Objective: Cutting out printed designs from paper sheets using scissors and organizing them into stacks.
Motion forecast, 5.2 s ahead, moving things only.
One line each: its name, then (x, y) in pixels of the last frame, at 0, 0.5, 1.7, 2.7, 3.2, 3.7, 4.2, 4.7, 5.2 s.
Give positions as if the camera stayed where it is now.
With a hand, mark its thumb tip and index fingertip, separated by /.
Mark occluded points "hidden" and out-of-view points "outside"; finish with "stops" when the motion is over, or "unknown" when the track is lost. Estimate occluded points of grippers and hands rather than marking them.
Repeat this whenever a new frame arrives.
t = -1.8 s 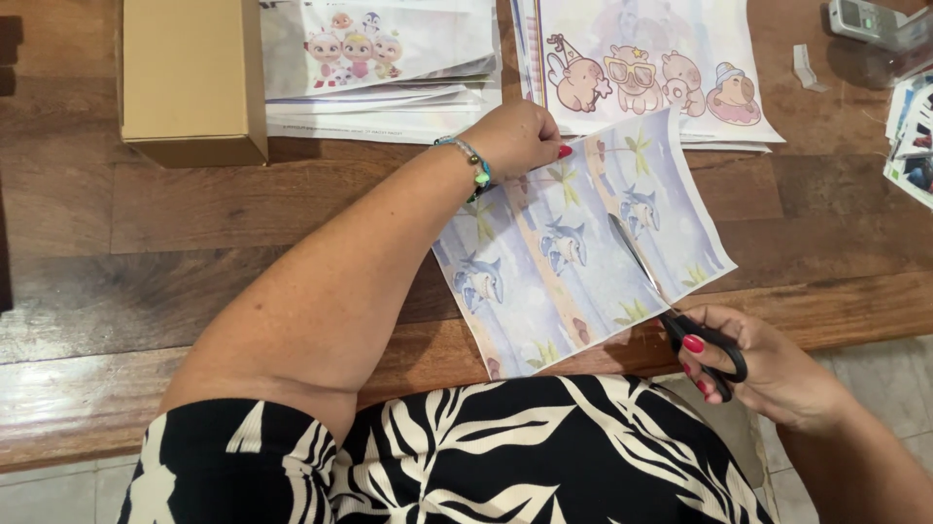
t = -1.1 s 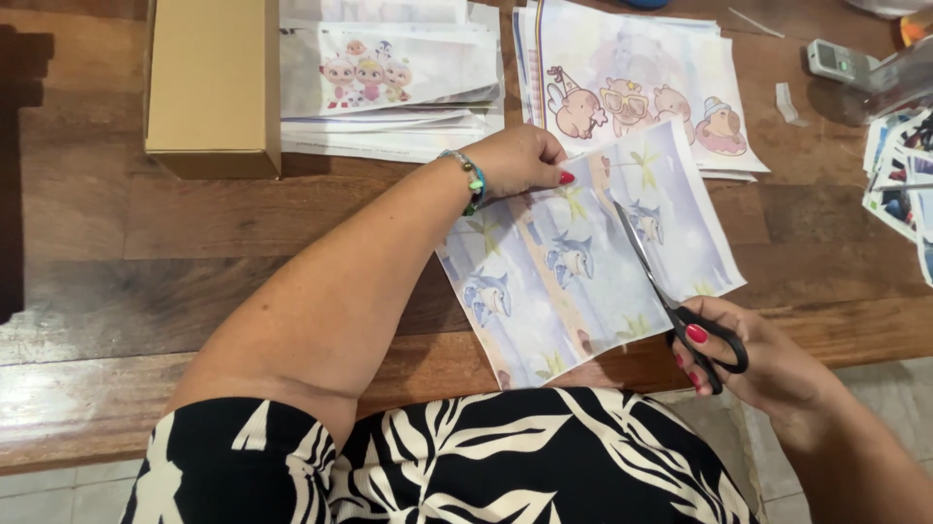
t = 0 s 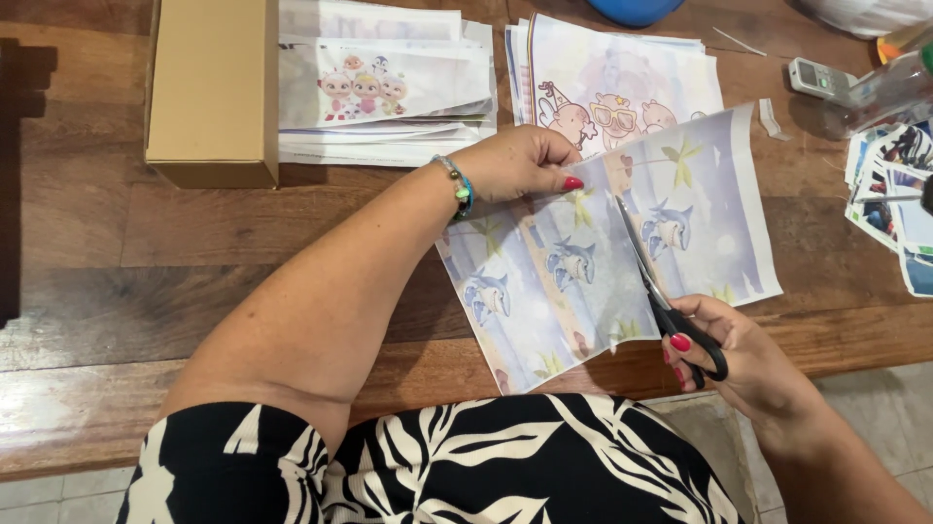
black-handled scissors: (662, 301) (659, 301) (658, 287) (654, 285) (653, 280) (649, 274) (744, 279) (714, 452) (661, 423)
shark print panel with white margin: (688, 218) (686, 221) (690, 222) (663, 211) (660, 238) (659, 239) (651, 254) stops
shark print paper strip: (499, 297) (499, 298) (507, 298) (506, 298) (508, 301) (509, 302) (512, 297) (507, 308) (499, 323)
left hand: (579, 187)/(575, 193) (579, 188)/(574, 193) (581, 197)/(581, 201) (589, 197)/(581, 202) (589, 205)/(583, 207) (590, 206)/(583, 210) (578, 211)/(571, 214) (518, 232)/(563, 189) (486, 253)/(520, 225)
right hand: (673, 343)/(662, 313) (669, 346)/(664, 311) (666, 329)/(664, 292) (660, 330)/(661, 290) (660, 322)/(659, 281) (655, 318)/(655, 275) (740, 330)/(732, 285) (740, 494)/(718, 463) (691, 468)/(668, 440)

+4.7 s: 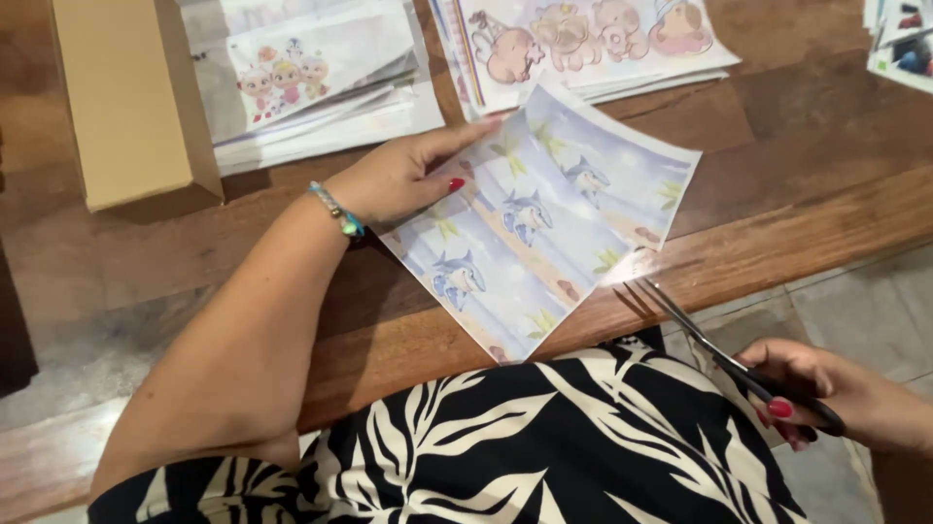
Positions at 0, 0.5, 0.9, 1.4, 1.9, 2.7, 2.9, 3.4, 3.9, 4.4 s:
black-handled scissors: (733, 368) (665, 351) (655, 337) (650, 337) (644, 333) stops
shark print paper strip: (539, 208) (523, 205) stops
shark print paper strip: (469, 271) (469, 286) (470, 288) stops
left hand: (463, 190)/(498, 132) (439, 218)/(465, 181) (441, 227)/(464, 188) stops
right hand: (763, 406)/(740, 378) (699, 391)/(676, 366) (687, 379)/(663, 347) (681, 382)/(657, 346) (676, 380)/(651, 344) (673, 376)/(652, 344) (673, 380)/(652, 346) (672, 380)/(649, 343) (671, 376)/(648, 344) (676, 372)/(654, 339)

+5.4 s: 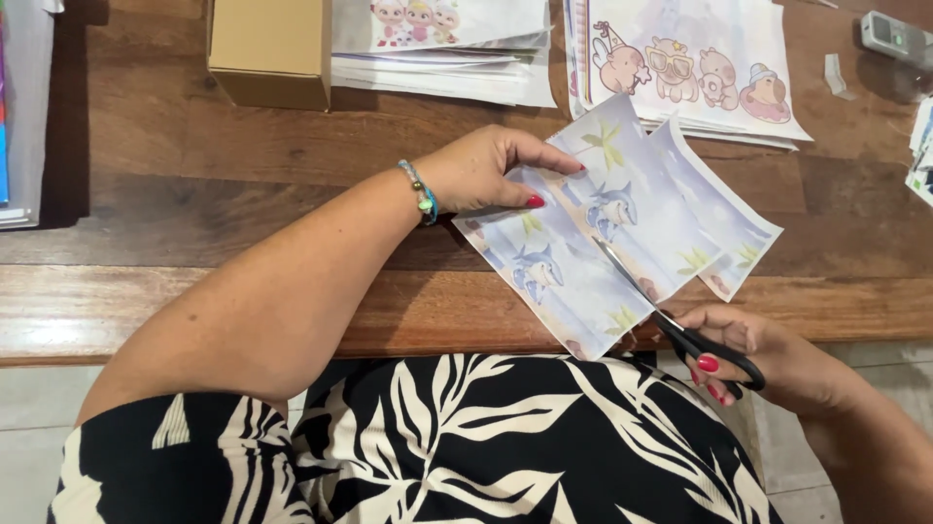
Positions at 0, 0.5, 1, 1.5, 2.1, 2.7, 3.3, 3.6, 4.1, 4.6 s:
black-handled scissors: (666, 322) (668, 320) (667, 319) (669, 317) (669, 308) (669, 306) (658, 293) (653, 285) (653, 284) (645, 276)
shark print paper strip: (630, 204) (636, 196) (636, 196) (639, 196) (645, 201) (646, 200) (650, 204) (647, 203) (647, 205) (633, 192)
shark print paper strip: (551, 271) (553, 270) (552, 271) (551, 276) (550, 279) (548, 282) (548, 287) (540, 287) (533, 290) (530, 300)
left hand: (538, 204)/(579, 169) (542, 199)/(579, 160) (541, 198)/(579, 158) (546, 201)/(584, 160) (550, 206)/(588, 165) (548, 207)/(588, 165) (553, 212)/(596, 172) (555, 214)/(596, 172) (549, 210)/(596, 170) (554, 221)/(601, 175)
right hand: (693, 364)/(671, 339) (698, 370)/(679, 331) (697, 371)/(677, 330) (689, 359)/(670, 322) (680, 353)/(661, 311) (682, 353)/(664, 307) (670, 333)/(646, 291) (665, 323)/(642, 283) stops

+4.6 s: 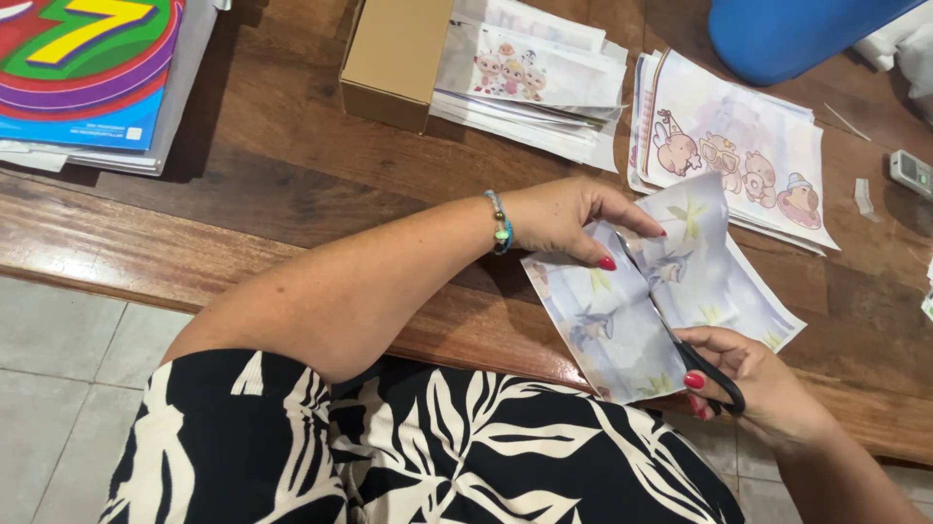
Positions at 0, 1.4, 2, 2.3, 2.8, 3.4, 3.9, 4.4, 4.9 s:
black-handled scissors: (675, 338) (660, 326) (697, 336) (756, 335) (746, 329) (752, 164) (748, 139) (754, 146) (646, 190)
shark print paper strip: (685, 255) (663, 233) (632, 245) (622, 256) (612, 252) (684, 248) (651, 230) (635, 207) (516, 167)
shark print paper strip: (604, 320) (596, 320) (555, 303) (476, 285) stops
left hand: (607, 267)/(659, 234) (609, 278)/(660, 236) (540, 252)/(598, 218) (557, 222)/(573, 209) (576, 186)/(555, 166) (638, 176)/(661, 171) (548, 191)/(562, 160) (648, 158)/(633, 174) (552, 109)/(511, 123)
right hand: (692, 380)/(670, 340) (666, 369)/(661, 326) (698, 389)/(697, 333) (747, 386)/(738, 342) (735, 378)/(731, 336) (702, 220)/(774, 146) (703, 176)/(736, 150) (707, 192)/(728, 162) (658, 255)/(647, 197)

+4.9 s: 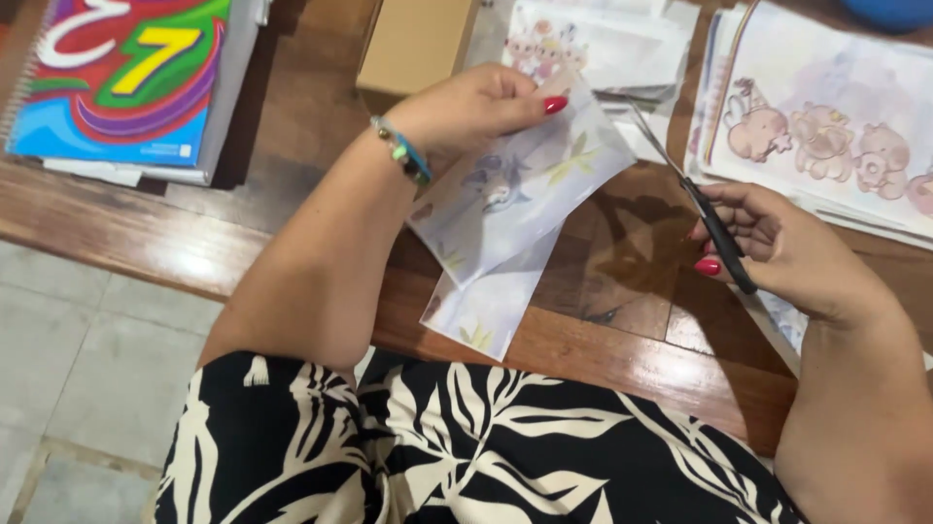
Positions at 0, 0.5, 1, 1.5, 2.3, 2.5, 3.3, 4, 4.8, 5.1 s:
black-handled scissors: (694, 192) (674, 205) (664, 208) (664, 205) (665, 202) (664, 200) (661, 202) (665, 212) (673, 195) (669, 221)
shark print paper strip: (520, 178) (522, 183) (523, 187) (522, 191) (522, 189) (522, 190) (524, 194) (533, 227) (559, 216) (508, 142)
left hand: (561, 111)/(513, 131) (559, 107)/(505, 124) (563, 115)/(525, 137) (565, 120)/(526, 145) (566, 117)/(512, 133) (566, 117)/(509, 134) (569, 126)/(532, 151) (589, 155)/(537, 175) (580, 164)/(547, 188) (512, 80)/(509, 100)
right hand: (704, 270)/(698, 199) (690, 281)/(677, 205) (679, 283)/(667, 211) (678, 283)/(669, 208) (675, 267)/(670, 203) (675, 264)/(671, 203) (672, 263)/(670, 208) (670, 264)/(669, 208) (676, 257)/(675, 201) (679, 281)/(681, 221)

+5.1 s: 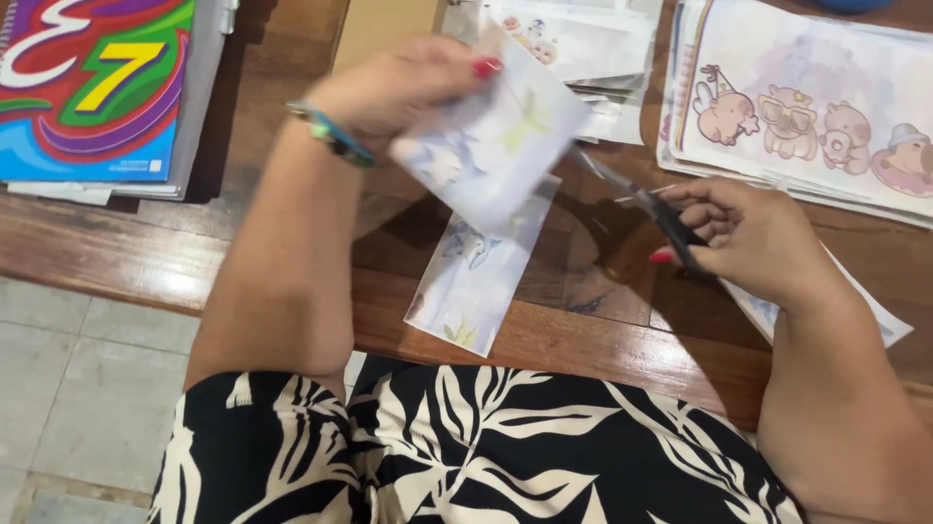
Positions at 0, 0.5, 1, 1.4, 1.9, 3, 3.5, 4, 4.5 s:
black-handled scissors: (652, 205) (614, 286) stops
shark print panel with white margin: (853, 298) (853, 298) (853, 298) (853, 298) (853, 298) hidden (785, 252) (767, 196) (611, 155)
shark print paper strip: (488, 134) (548, 172) (542, 190) (554, 193) (565, 192) (541, 165) (567, 168) stops
thin white paper sliver: (643, 195) (643, 195) (643, 195) (632, 247) hidden hidden hidden hidden hidden
left hand: (488, 71)/(486, 91) (538, 123)/(543, 137) (539, 129)/(533, 148) (549, 130)/(540, 151) (545, 128)/(550, 156) (514, 98)/(494, 70) (578, 229)/(596, 203) (642, 271)/(664, 220) (575, 119)/(578, 132)
right hand: (665, 263)/(663, 203) (644, 279)/(639, 232) (623, 289)/(627, 220) (625, 317)/(657, 247) (721, 444)/(750, 375) unknown

